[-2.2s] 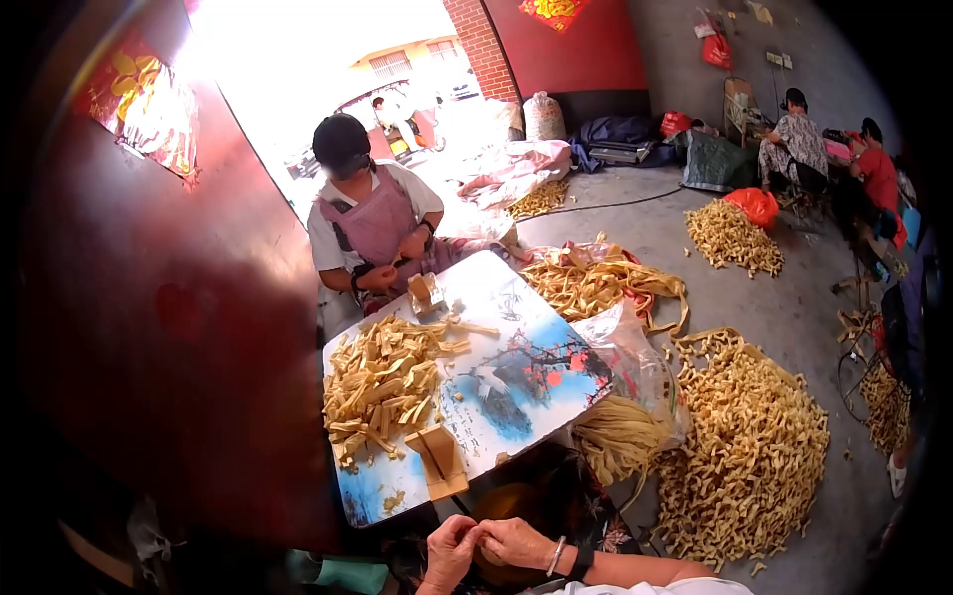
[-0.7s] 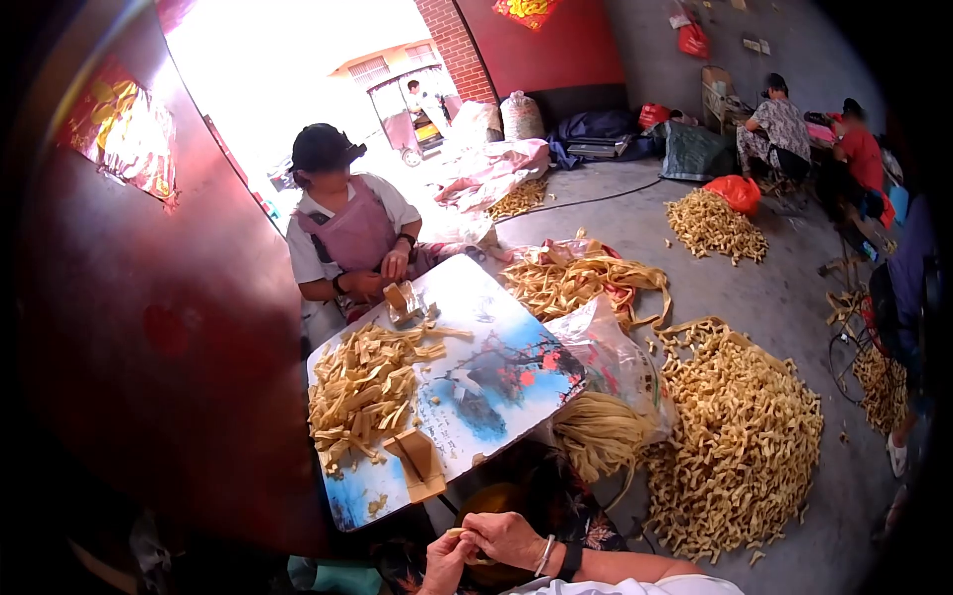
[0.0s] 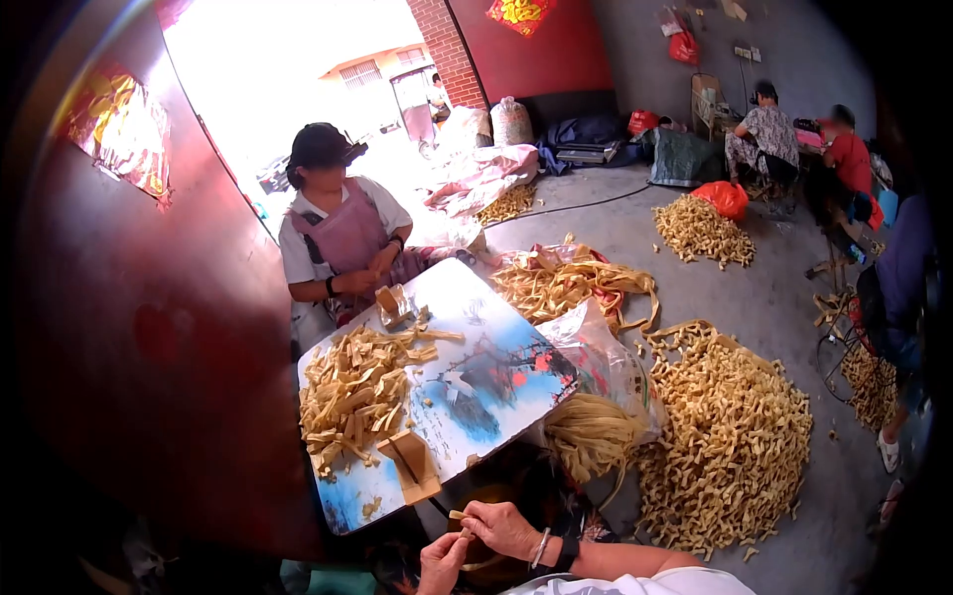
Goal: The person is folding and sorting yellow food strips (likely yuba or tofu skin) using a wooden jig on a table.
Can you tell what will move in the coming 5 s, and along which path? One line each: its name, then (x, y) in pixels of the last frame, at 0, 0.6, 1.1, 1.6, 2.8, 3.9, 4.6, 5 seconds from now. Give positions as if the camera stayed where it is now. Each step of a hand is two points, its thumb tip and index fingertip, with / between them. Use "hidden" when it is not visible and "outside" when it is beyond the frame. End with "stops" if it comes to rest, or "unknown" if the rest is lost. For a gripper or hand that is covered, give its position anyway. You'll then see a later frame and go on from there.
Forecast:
yellow tofu skin strip: (460, 519) (423, 493) (393, 452) (418, 519) (457, 558) (444, 538) (426, 538) (449, 537)
left hand: (467, 538)/(475, 543) (414, 506)/(415, 508) (381, 459)/(382, 461) (389, 468)/(396, 473) (464, 546)/(470, 541) (433, 542)/(434, 540) (434, 543)/(432, 532) (448, 547)/(451, 546)
right hand: (464, 524)/(469, 520) (441, 475)/(443, 476) (407, 443)/(412, 440) (422, 442)/(425, 445) (453, 560)/(449, 558) (449, 533)/(447, 536) (443, 550)/(447, 543) (439, 530)/(446, 530)

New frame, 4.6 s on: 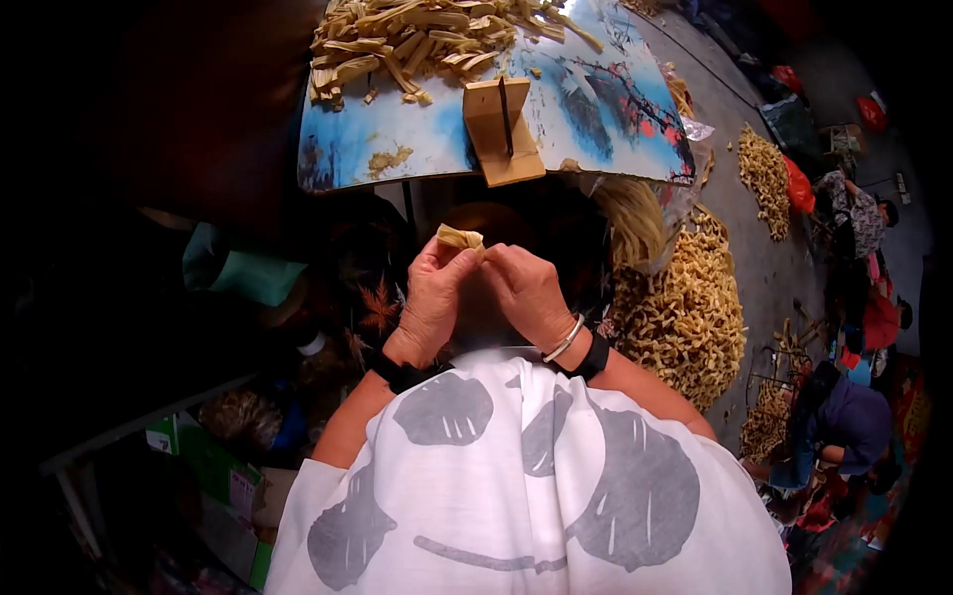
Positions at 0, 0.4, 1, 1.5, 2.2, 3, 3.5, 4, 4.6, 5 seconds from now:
yellow tofu skin strip: (463, 239) (497, 252) (506, 230) (509, 104) (523, 201) (508, 278) (503, 262) (501, 250) (485, 247) (507, 255)
left hand: (472, 251)/(472, 234) (487, 266)/(487, 265) (485, 249)/(482, 247) (487, 103)/(483, 109) (510, 208)/(513, 200) (494, 278)/(499, 270) (496, 262)/(502, 234) (505, 259)/(496, 253) (486, 247)/(490, 239) (500, 265)/(496, 254)
right hand: (484, 267)/(493, 259) (496, 235)/(497, 239) (518, 204)/(509, 213) (534, 99)/(538, 98) (516, 203)/(518, 193) (525, 259)/(515, 261) (509, 256)/(502, 258) (513, 241)/(495, 249) (505, 259)/(511, 259) (512, 235)/(504, 242)

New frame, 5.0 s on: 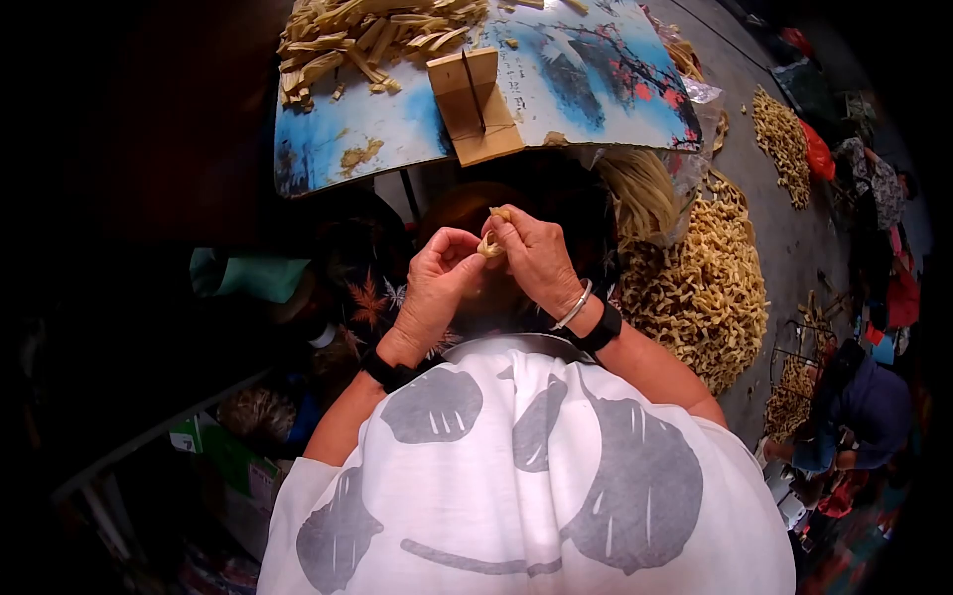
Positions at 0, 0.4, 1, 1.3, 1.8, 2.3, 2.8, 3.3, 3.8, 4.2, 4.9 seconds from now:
yellow tofu skin strip: (490, 242) (487, 254) (482, 139) (473, 85) (434, 115) (490, 215) (487, 253) (502, 253) (494, 246) (481, 236) (504, 242)
left hand: (482, 253)/(479, 241) (469, 262)/(470, 258) (455, 154)/(455, 158) (449, 88)/(450, 98) (427, 91)/(431, 114) (486, 214)/(491, 211) (487, 256)/(487, 245) (488, 246)/(505, 233) (480, 235)/(489, 224) (461, 222)/(463, 222) (510, 254)/(515, 255)
right hand: (492, 221)/(486, 228) (494, 238)/(498, 235) (509, 118)/(500, 123) (502, 75)/(506, 72) (504, 95)/(508, 94) (496, 209)/(489, 187) (510, 260)/(508, 255) (504, 226)/(498, 229) (511, 232)/(489, 243) (502, 257)/(512, 253) (502, 222)/(501, 226)

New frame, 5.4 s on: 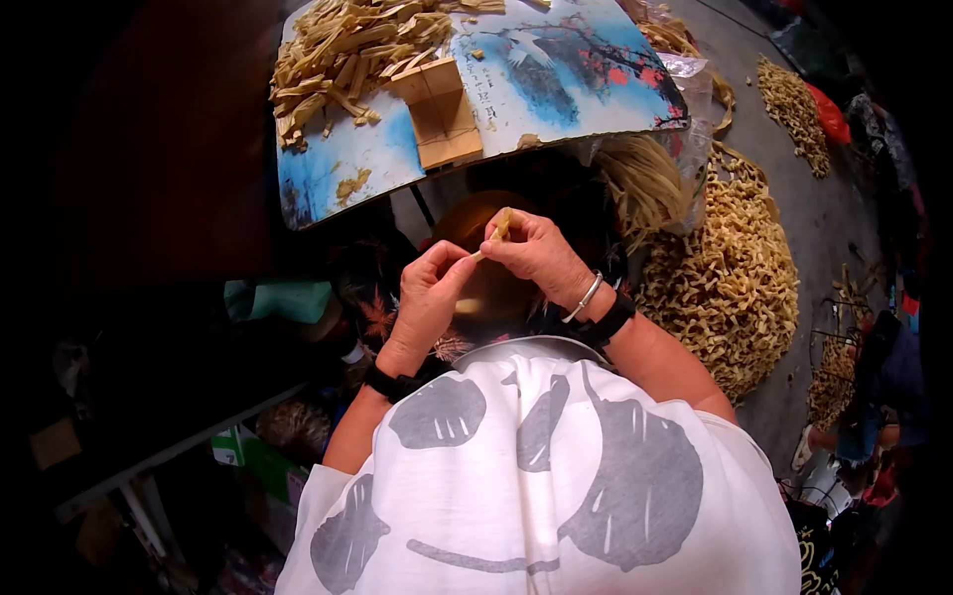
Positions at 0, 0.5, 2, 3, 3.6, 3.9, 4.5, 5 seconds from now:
yellow tofu skin strip: (490, 242) (445, 137) (466, 250) (469, 264) (462, 252) (460, 249) (479, 255) (474, 267)
left hand: (474, 256)/(473, 261) (417, 154)/(418, 152) (447, 243)/(472, 267) (460, 262)/(470, 241) (454, 257)/(455, 256) (441, 245)/(445, 237) (475, 266)/(479, 271) (459, 280)/(464, 291)
right hand: (484, 248)/(487, 243) (467, 115)/(463, 125) (460, 255)/(459, 249) (473, 261)/(472, 260) (468, 258)/(470, 265) (481, 264)/(486, 265) (473, 235)/(475, 238) (482, 249)/(483, 250)

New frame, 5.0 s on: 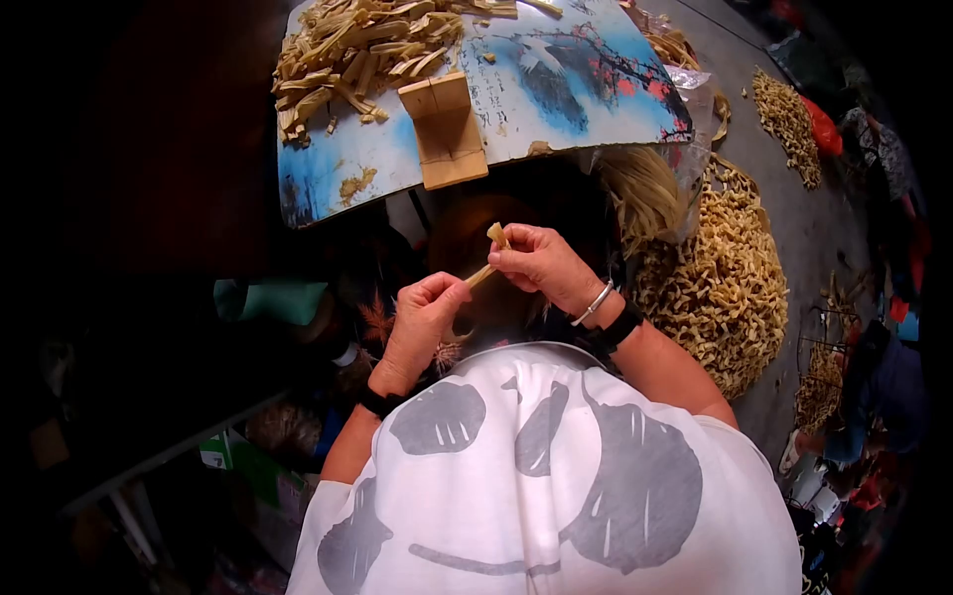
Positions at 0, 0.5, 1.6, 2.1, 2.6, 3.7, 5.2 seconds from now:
yellow tofu skin strip: (482, 272) (439, 97) (473, 250) (494, 272) (475, 264) (476, 246) (440, 96)
left hand: (466, 285)/(470, 297) (413, 107)/(410, 112) (462, 245)/(477, 258) (470, 276)/(486, 260) (466, 272)/(475, 247) (448, 244)/(453, 237) (417, 107)/(412, 110)
right hand: (492, 255)/(492, 256) (469, 84)/(470, 78) (474, 257)/(464, 240) (497, 253)/(493, 265) (483, 255)/(478, 260) (498, 255)/(497, 258) (471, 86)/(476, 82)

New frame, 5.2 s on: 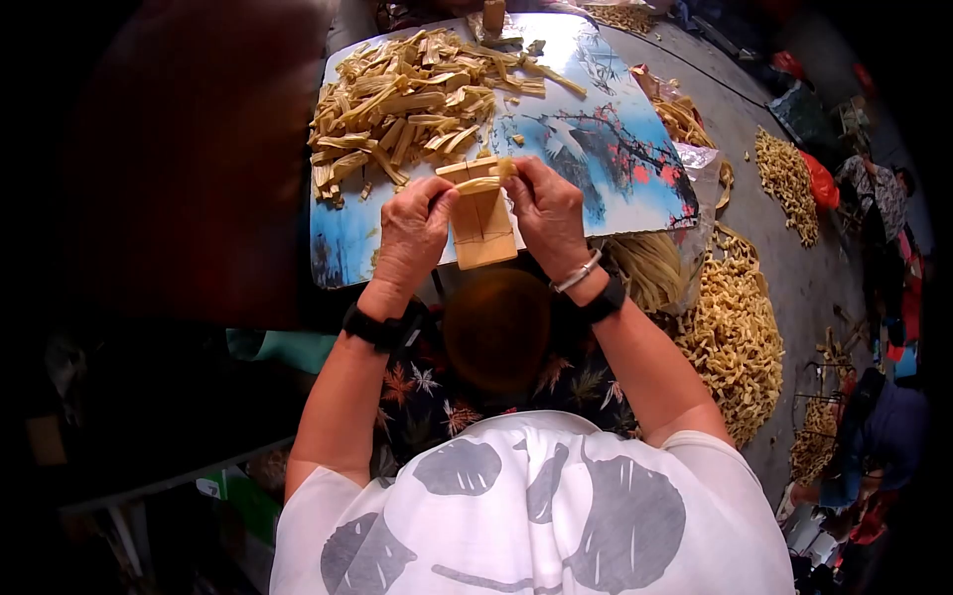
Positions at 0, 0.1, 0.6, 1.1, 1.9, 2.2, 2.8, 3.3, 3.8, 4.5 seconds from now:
yellow tofu skin strip: (476, 184) (468, 187) (480, 278) (504, 322) (499, 336) (502, 340) (490, 327) (467, 308) (512, 311) (474, 181)
left hand: (454, 192)/(449, 193) (455, 190)/(453, 188) (465, 251)/(473, 242) (493, 327)/(499, 329) (486, 336)/(496, 325) (489, 341)/(504, 321) (469, 322)/(470, 327) (477, 320)/(484, 310) (487, 337)/(489, 339) (448, 183)/(445, 185)
right hand: (507, 178)/(511, 174) (496, 189)/(500, 184) (497, 274)/(505, 257) (484, 383)/(481, 373) (502, 336)/(505, 336) (508, 332)/(496, 337) (505, 335)/(512, 331) (498, 330)/(507, 313) (492, 327)/(495, 325) (502, 176)/(502, 169)

